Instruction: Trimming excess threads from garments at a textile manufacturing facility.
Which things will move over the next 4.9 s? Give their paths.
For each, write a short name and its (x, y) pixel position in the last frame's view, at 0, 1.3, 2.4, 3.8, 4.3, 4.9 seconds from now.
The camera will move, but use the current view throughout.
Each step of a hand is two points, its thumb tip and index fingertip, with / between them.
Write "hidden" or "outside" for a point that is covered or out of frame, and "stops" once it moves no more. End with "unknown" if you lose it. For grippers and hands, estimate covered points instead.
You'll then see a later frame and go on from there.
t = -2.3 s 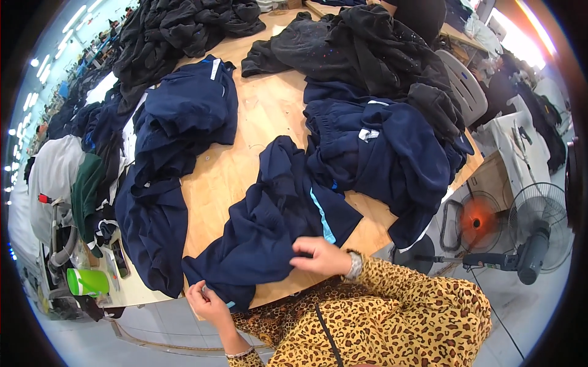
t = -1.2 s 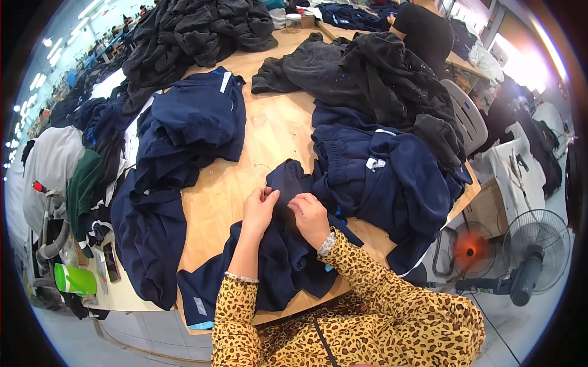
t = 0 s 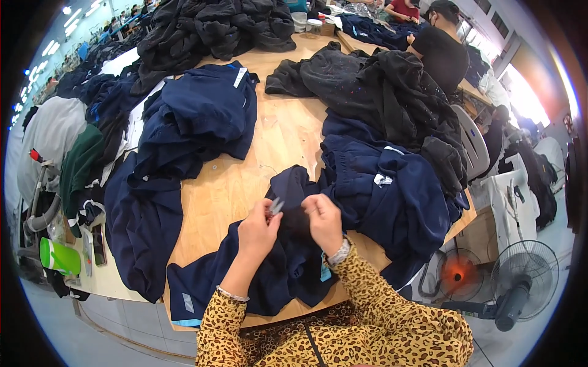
navy shorts with light blue trim: (287, 252) (249, 268) (248, 271) (262, 258) (257, 291) outside
small metal thread snips: (275, 207) (282, 256) (281, 250) hidden hidden hidden
left hand: (280, 213)/(270, 204) (299, 249)/(293, 243) (299, 242)/(299, 249) (282, 303)/(291, 289) (236, 339)/(226, 339) unknown
right hand: (307, 200)/(308, 200) (322, 248)/(333, 253) (325, 248)/(319, 255) (313, 291)/(304, 284) (281, 312)/(271, 299) outside/(175, 361)

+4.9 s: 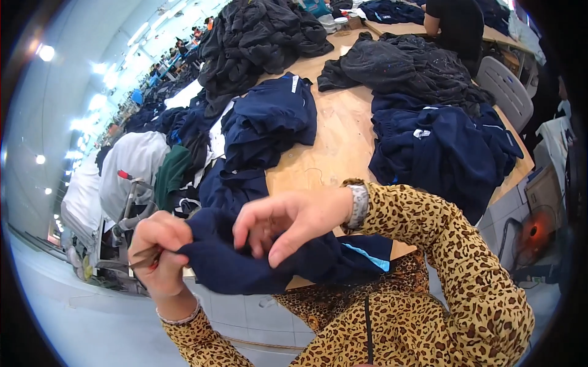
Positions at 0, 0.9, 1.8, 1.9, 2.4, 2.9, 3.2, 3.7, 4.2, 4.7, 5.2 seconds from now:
navy shorts with light blue trim: (285, 266) (290, 144) (333, 216) (332, 213) (333, 217) (329, 211) (328, 206) (327, 211) (327, 210) (330, 206) (329, 205)
small metal thread snips: (147, 260) hidden (322, 286) (318, 281) (317, 283) (342, 257) (308, 238) hidden hidden hidden (342, 226)
left hand: (186, 254)/(172, 241) (117, 175)/(115, 170) (320, 287)/(317, 279) (318, 285)/(314, 273) (321, 283)/(313, 273) (342, 257)/(340, 248) (322, 238)/(324, 239) (327, 269)/(327, 263) (327, 262)/(326, 256) (334, 240)/(332, 236) (343, 229)/(342, 223)
right hand: (276, 264)/(241, 244) (383, 48)/(370, 23) (395, 257)/(393, 251) (395, 249)/(393, 242) (413, 236)/(411, 227) (408, 217)/(406, 212) (405, 203)/(399, 202) (386, 238)/(391, 227) (393, 243)/(392, 241) (474, 257)/(455, 278) (487, 235)/(458, 265)

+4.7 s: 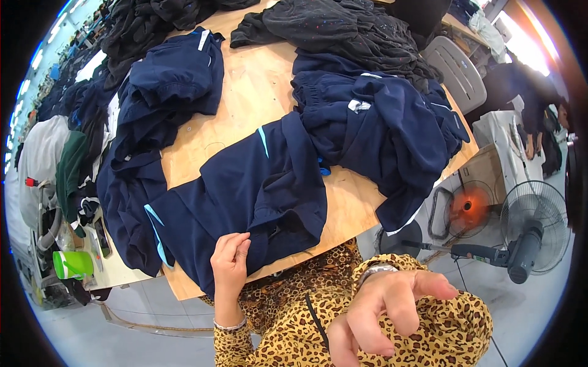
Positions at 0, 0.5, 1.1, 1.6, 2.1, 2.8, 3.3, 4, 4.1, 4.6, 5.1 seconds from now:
navy shorts with light blue trim: (239, 197) (238, 194) (238, 201) (235, 201) (236, 202) (233, 208) (235, 206) (236, 205) (236, 205) (232, 208) (232, 215)
small metal thread snips: hidden (256, 218) (302, 250) (282, 237) (298, 215) (294, 220) (291, 224) (249, 237) (244, 239) (217, 247) (243, 274)
left hand: (249, 240)/(246, 234) (259, 221)/(256, 215) (298, 236)/(300, 226) (300, 229)/(295, 218) (298, 209)/(296, 207) (311, 219)/(308, 220) (299, 234)/(290, 208) (300, 231)/(301, 224) (300, 232)/(303, 224) (233, 250)/(218, 238) (242, 277)/(237, 272)
right hand: (442, 294)/(422, 331) (467, 281)/(430, 324) (329, 229)/(300, 242) (327, 206)/(314, 197) (326, 209)/(316, 206) (310, 217)/(307, 211) (330, 208)/(327, 209) (325, 214)/(322, 215) (324, 214)/(321, 215) (355, 264)/(361, 254) (331, 211)/(318, 198)

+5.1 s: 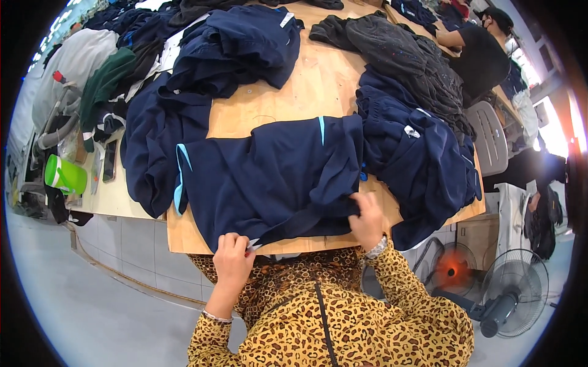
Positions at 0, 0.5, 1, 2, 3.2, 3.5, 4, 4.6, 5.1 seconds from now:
navy shorts with light blue trim: (271, 182) (285, 184) (285, 183) (282, 178) (286, 172) (294, 166) (285, 172) (279, 171) (279, 172)
small metal thread snips: (251, 246) (211, 258) (214, 255) (286, 247) (321, 216) (281, 175) (274, 194) (278, 194) (283, 197)
left hand: (248, 249)/(246, 242) (205, 253)/(207, 247) (206, 253)/(207, 246) (283, 242)/(282, 225) (313, 211)/(318, 195) (297, 177)/(298, 184) (298, 206)/(289, 197) (297, 200)/(288, 195) (296, 201)/(291, 191)
right hand: (356, 213)/(351, 197) (384, 208)/(398, 199) (382, 210)/(393, 205) (362, 214)/(363, 206) (365, 189)/(353, 190) (350, 213)/(352, 191) (328, 213)/(330, 196) (324, 209)/(323, 196) (345, 185)/(344, 189)

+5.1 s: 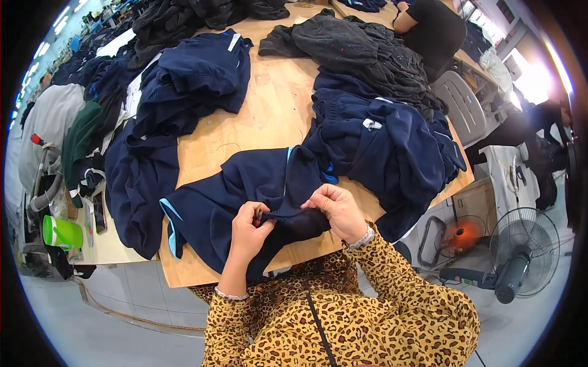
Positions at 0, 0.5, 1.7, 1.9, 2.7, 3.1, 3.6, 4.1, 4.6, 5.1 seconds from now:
small metal thread snips: (258, 218) hidden hidden hidden (268, 202) (259, 224) (252, 224) (245, 224) (260, 207) (276, 224)
left hand: (272, 220)/(264, 211) (307, 220)/(302, 199) (310, 220)/(305, 210) (311, 218)/(305, 209) (283, 205)/(266, 186) (260, 227)/(255, 220) (251, 226)/(249, 221) (250, 223)/(247, 218) (266, 211)/(261, 207) (284, 213)/(283, 211)
right hand: (313, 195)/(313, 200) (321, 194)/(320, 197) (327, 192)/(327, 194) (326, 193)/(325, 195) (313, 196)/(312, 188) (330, 200)/(330, 194) (333, 210)/(325, 195) (292, 219)/(297, 208) (295, 228)/(289, 221) (291, 229)/(288, 216)

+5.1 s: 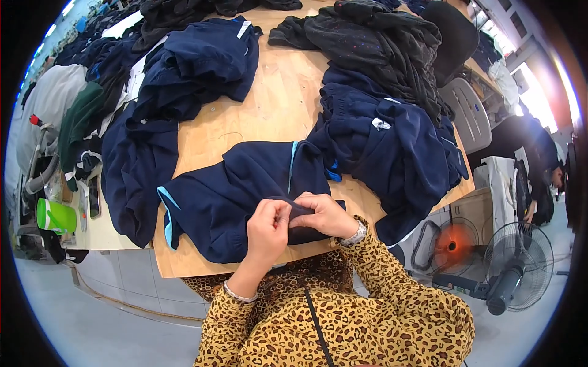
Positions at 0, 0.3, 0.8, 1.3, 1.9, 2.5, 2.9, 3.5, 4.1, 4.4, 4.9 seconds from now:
navy shorts with light blue trim: (246, 196) (243, 194) (245, 191) (247, 189) (246, 187) (245, 188) (245, 187) (252, 196) (249, 201) (253, 199) (258, 203)
small metal thread snips: (277, 218) (257, 200) (268, 214) (277, 210) (280, 209) (282, 210) (281, 209) (250, 219) (212, 224) (195, 226) hidden
left hand: (286, 208)/(285, 206) (278, 200)/(280, 203) (281, 209)/(277, 202) (284, 223)/(270, 204) (286, 223)/(274, 201) (289, 224)/(278, 203) (285, 223)/(278, 198) (261, 223)/(247, 216) (232, 241)/(228, 236) (209, 225)/(209, 224) (246, 248)/(243, 240)
right hand: (292, 224)/(290, 211) (293, 214)/(292, 199) (298, 201)/(298, 200) (296, 195)/(299, 195) (295, 197)/(299, 196) (296, 198)/(299, 197) (295, 199)/(298, 199) (322, 293)/(322, 276) (322, 205)/(321, 197) (334, 205)/(329, 198) (346, 200)/(335, 191)

